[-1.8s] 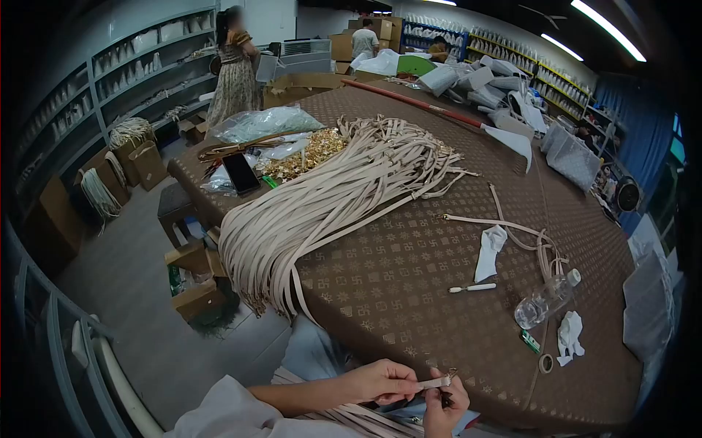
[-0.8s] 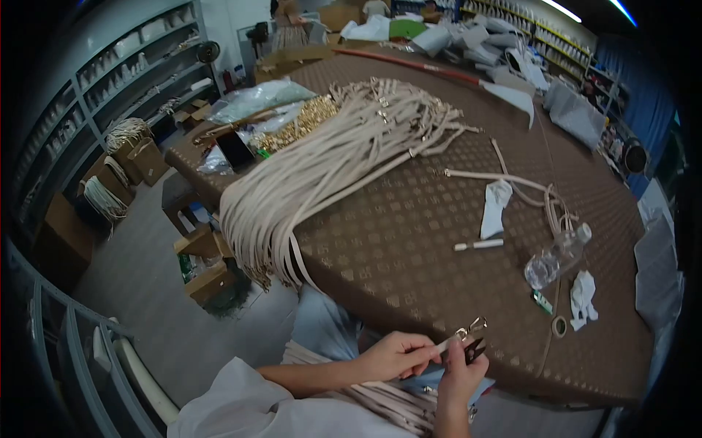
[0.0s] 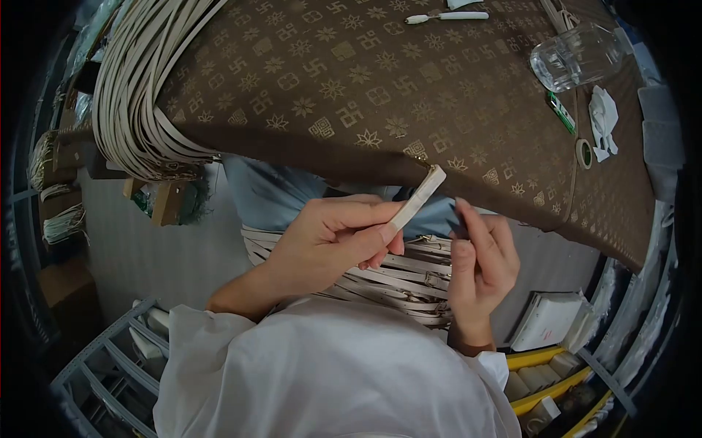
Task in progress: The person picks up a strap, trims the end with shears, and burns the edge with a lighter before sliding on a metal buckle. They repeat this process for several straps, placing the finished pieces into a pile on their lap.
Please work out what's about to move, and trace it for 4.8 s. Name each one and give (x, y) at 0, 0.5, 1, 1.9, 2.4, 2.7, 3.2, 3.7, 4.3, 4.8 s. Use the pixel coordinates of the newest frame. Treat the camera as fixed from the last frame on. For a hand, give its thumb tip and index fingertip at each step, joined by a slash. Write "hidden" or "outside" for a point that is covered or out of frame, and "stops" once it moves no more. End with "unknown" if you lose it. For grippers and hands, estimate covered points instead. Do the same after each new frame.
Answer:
beige strap with gold clasps: (416, 199) (417, 194) (422, 198) (369, 282) hidden hidden hidden hidden hidden hidden
beige strap with gold clasps: hidden hidden hidden hidden (187, 17) outside (318, 77) (256, 100) (324, 127) (328, 127)
black thread snips: (461, 227) (424, 222) (434, 224) (539, 305) (494, 219) (427, 137) outside outside (353, 247) (350, 245)
left hand: (388, 231)/(413, 218) (387, 228)/(413, 207) (390, 229)/(415, 217) (292, 278)/(304, 269) (170, 75)/(167, 75) (213, 34)/(216, 39) (231, 217)/(238, 228) (209, 248)/(229, 245) (303, 256)/(325, 237) (303, 253)/(327, 235)
right hand: (454, 236)/(466, 202) (420, 237)/(436, 203) (426, 236)/(443, 206) (536, 300)/(533, 308) (478, 215)/(462, 210) (393, 133)/(374, 146) outside outside (350, 267)/(360, 223) (349, 258)/(356, 222)

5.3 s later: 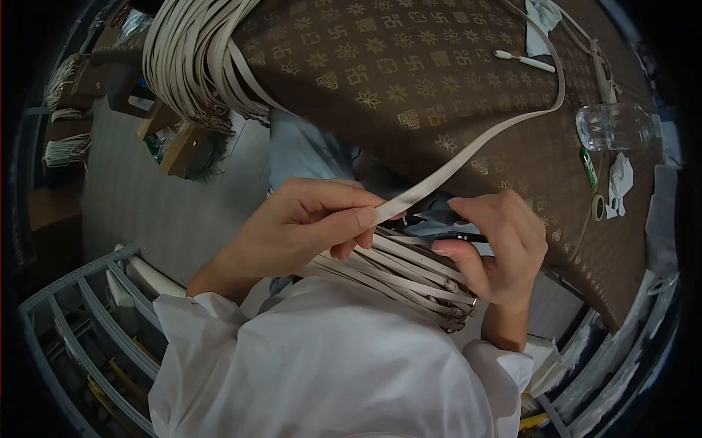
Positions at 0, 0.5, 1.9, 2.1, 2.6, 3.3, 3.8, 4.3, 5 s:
beige strap with gold clasps: (483, 140) (529, 147) (573, 165) (575, 167) (573, 165) (574, 163) hidden hidden (570, 158)
black thread snips: (458, 237) (491, 268) (540, 281) (539, 281) (541, 280) (539, 279) (539, 278) (539, 277) (548, 285)
left hand: (371, 223)/(394, 215) (475, 237)/(485, 237) (539, 251)/(540, 254) stops
right hand: (439, 240)/(467, 203) (461, 263)/(480, 253) (528, 291)/(556, 280) stops

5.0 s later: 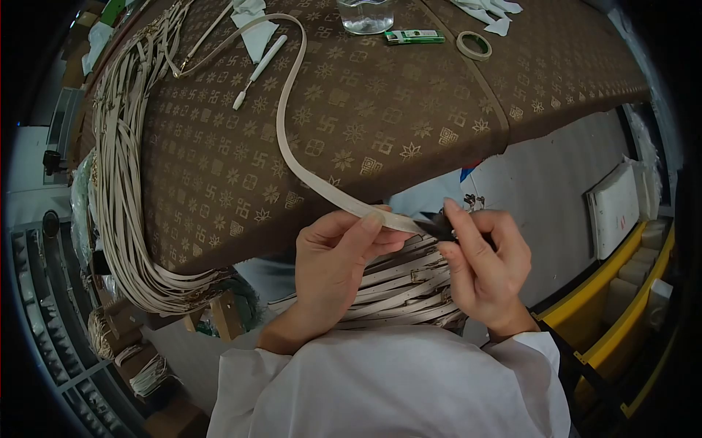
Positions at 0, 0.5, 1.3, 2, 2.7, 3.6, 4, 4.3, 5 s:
black thread snips: (439, 227) (422, 230) (421, 232) (428, 233) (430, 228) (425, 232) (425, 229) (436, 228) (423, 228)
right hand: (442, 242)/(451, 203) (425, 247)/(431, 211) (423, 245)/(430, 214) (432, 249)/(439, 214) (431, 245)/(442, 209) (429, 247)/(438, 213) (431, 245)/(440, 212) (439, 244)/(451, 208) (427, 246)/(438, 211)

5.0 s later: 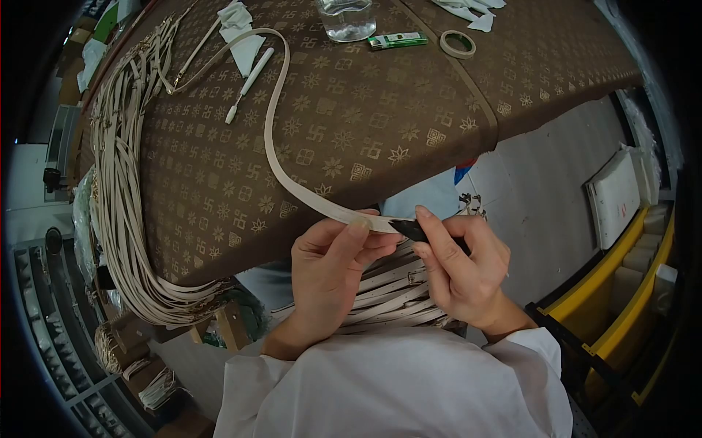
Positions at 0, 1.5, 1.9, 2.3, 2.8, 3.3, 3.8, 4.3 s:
beige strap with gold clasps: hidden (190, 167) (244, 175) (260, 209) (274, 212) (276, 213) (277, 212) (282, 222)
black thread snips: (415, 230) (343, 100) stops
green lighter: (397, 42) (373, 42) (339, 221) (332, 289) (330, 280) (329, 279) (321, 282) (299, 235)
right hand: (418, 247)/(424, 212) (393, 46)/(384, 34) (331, 232)/(328, 221) (321, 282)/(319, 285) (318, 270)/(321, 284) (316, 252)/(325, 286) (311, 260)/(323, 290) (280, 256)/(289, 253)

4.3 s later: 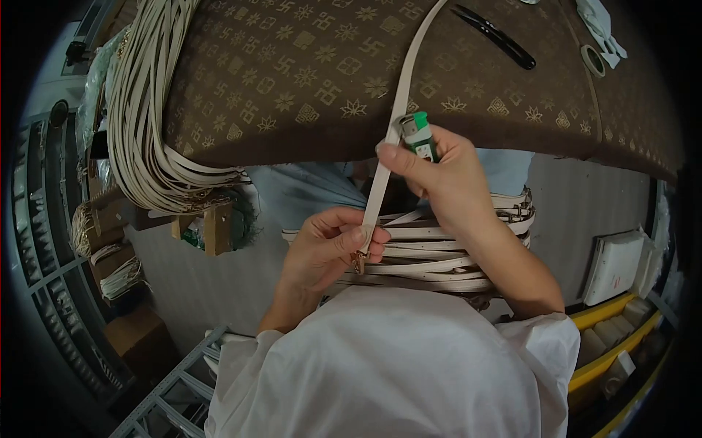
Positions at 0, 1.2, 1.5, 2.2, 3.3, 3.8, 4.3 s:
beige strap with gold clasps: (397, 115) (170, 117) (294, 173) (290, 175) (401, 157) (403, 166) (402, 163)
green lighter: (420, 139) (373, 140) (317, 103) (345, 185) (482, 123) (478, 134) (467, 137)
left hand: (356, 232)/(368, 219) (222, 169)/(261, 167) (355, 282)/(371, 282) (264, 178)/(295, 148) (360, 200)/(373, 169) (375, 197)/(391, 181) (377, 199)/(400, 196)
right hand: (384, 153)/(389, 156) (325, 167)/(322, 161) (281, 115)/(274, 121) (307, 212)/(314, 213) (437, 120)/(420, 126) (425, 132)/(415, 121) (419, 137)/(418, 138)

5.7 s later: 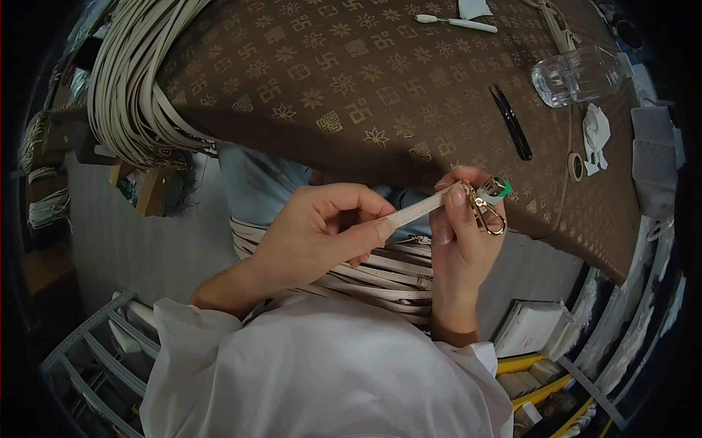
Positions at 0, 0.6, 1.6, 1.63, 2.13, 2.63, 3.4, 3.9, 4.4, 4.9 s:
beige strap with gold clasps: (417, 210) (412, 210) (379, 141) (379, 140) (394, 161) (394, 159) (395, 158) (395, 157) (442, 203) (422, 284)
black thread snips: (511, 123) (511, 123) (496, 102) (503, 105) (531, 169) (406, 208) (399, 207) (427, 203) (443, 213) (506, 289)
green lighter: (493, 192) (479, 181) (463, 68) stops
left hand: (384, 231)/(390, 229) (380, 237)/(393, 230) (351, 171)/(363, 175) (351, 170)/(363, 175) (365, 195)/(377, 189) (362, 196)/(373, 190) unknown
right hand: (456, 194)/(459, 165) (449, 181)/(450, 158) (491, 105)/(508, 86) (500, 109)/(516, 93) (498, 165)/(502, 164) (401, 218)/(411, 178) (400, 218)/(408, 183) (417, 212)/(430, 176) (429, 209)/(427, 204) (514, 293)/(505, 304)

